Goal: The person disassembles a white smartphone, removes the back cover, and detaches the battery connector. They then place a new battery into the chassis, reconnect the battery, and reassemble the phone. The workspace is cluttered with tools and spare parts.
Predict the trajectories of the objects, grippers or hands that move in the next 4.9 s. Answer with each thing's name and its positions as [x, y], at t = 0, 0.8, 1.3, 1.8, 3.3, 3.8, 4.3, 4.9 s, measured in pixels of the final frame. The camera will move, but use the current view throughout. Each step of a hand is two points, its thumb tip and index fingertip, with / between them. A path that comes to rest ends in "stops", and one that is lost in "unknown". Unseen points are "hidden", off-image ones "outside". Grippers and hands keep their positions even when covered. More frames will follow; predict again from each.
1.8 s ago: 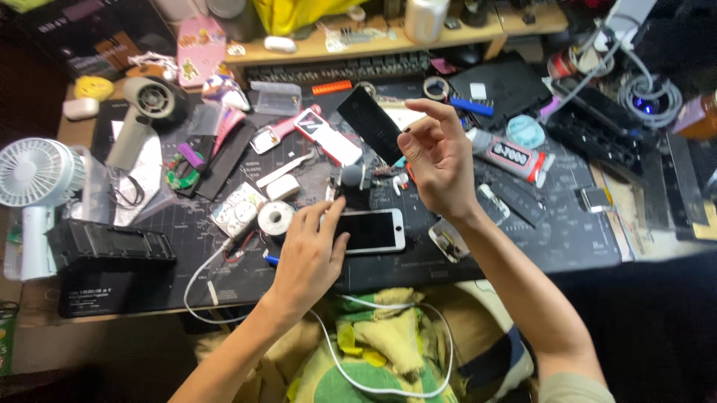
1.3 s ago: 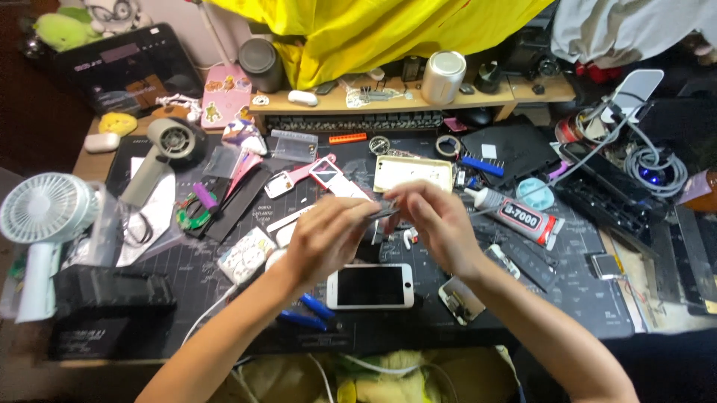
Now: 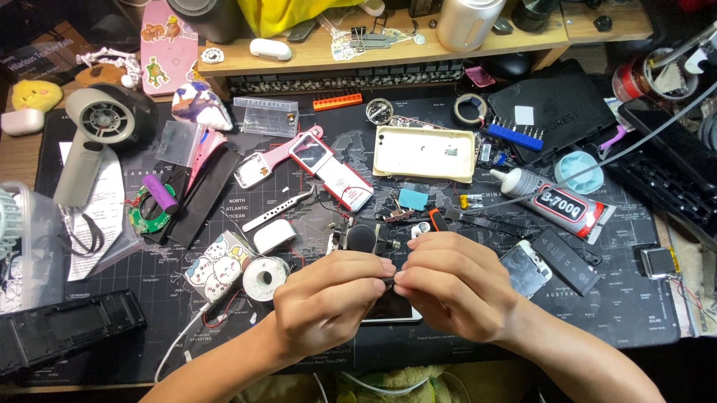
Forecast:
black phone battery: [390, 281] [417, 278] [410, 282] [405, 267] [401, 238] [399, 238] [400, 232] [401, 229]
left hand: [379, 289]/[379, 286] [388, 298]/[383, 283] [385, 289]/[383, 279] [369, 271]/[367, 260] [374, 265]/[395, 224] [374, 261]/[396, 225] [375, 254]/[401, 221] [387, 256]/[400, 223]
right hand: [403, 289]/[402, 273] [401, 277]/[396, 274] [398, 280]/[394, 273] [397, 280]/[389, 248] [410, 226]/[404, 254] [408, 224]/[405, 250] [412, 217]/[409, 240] [415, 211]/[409, 236]

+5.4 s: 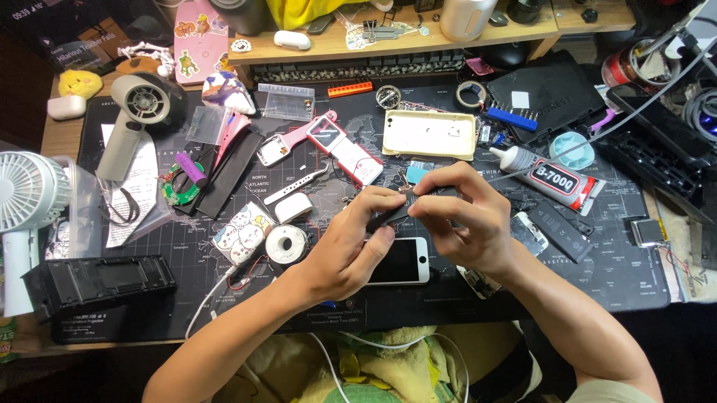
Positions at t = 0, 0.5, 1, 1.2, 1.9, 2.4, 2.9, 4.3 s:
black phone battery: [406, 208] [418, 203] [434, 176] [466, 140] [460, 101] [453, 109] [438, 116] [362, 260]
white smartphone screen panel: [387, 261] [387, 261] [387, 261] [387, 261] [371, 247] [378, 252] [314, 252] [312, 267]
left hand: [385, 226]/[401, 200] [387, 232]/[408, 190] [410, 243]/[406, 180] [408, 282]/[414, 238] [397, 266]/[425, 242] [386, 281]/[410, 252] [327, 273]/[320, 219] [333, 281]/[313, 214]
right hand: [416, 194]/[412, 214] [415, 201]/[438, 164] [446, 187]/[442, 127] [500, 138]/[486, 78] [485, 105]/[450, 79] [449, 127]/[434, 96] [407, 161]/[425, 91] [368, 274]/[362, 239]

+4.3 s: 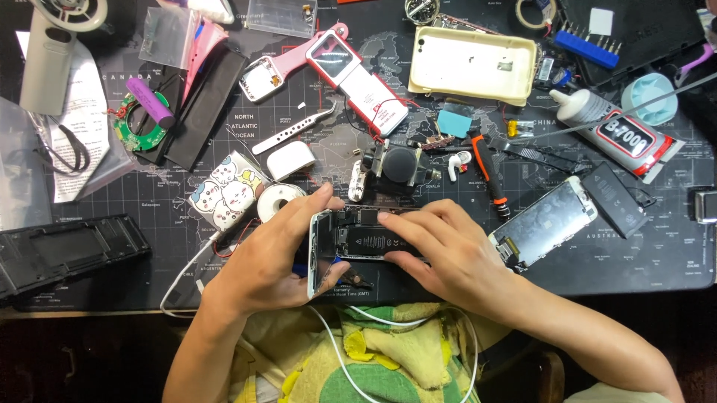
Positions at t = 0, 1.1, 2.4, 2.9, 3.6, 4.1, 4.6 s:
left hand: [347, 266]/[326, 191] [353, 262]/[318, 189] [362, 261]/[330, 186] [362, 257]/[328, 182] stops
right hand: [385, 254]/[383, 218] [406, 247]/[417, 216] [383, 238]/[370, 218] [423, 234]/[425, 214] [413, 284]/[431, 228] [419, 256]/[429, 223] [413, 257]/[422, 219]

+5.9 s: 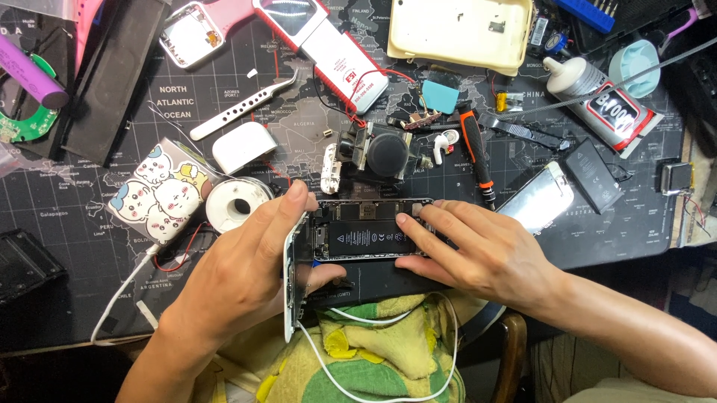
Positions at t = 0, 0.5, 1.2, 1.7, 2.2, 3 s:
white smartphone screen panel: [296, 272] [295, 276] [302, 286] [303, 288] [308, 277] [359, 234]
left hand: [341, 268]/[299, 193] [343, 273]/[300, 201] [342, 272]/[306, 205] [342, 272]/[307, 208] [348, 271]/[311, 199] [341, 253]/[366, 171]
right hand: [396, 264]/[403, 220] [411, 265]/[401, 222] [414, 269]/[399, 218] [407, 263]/[409, 227] [421, 264]/[410, 219] [440, 295]/[474, 186]

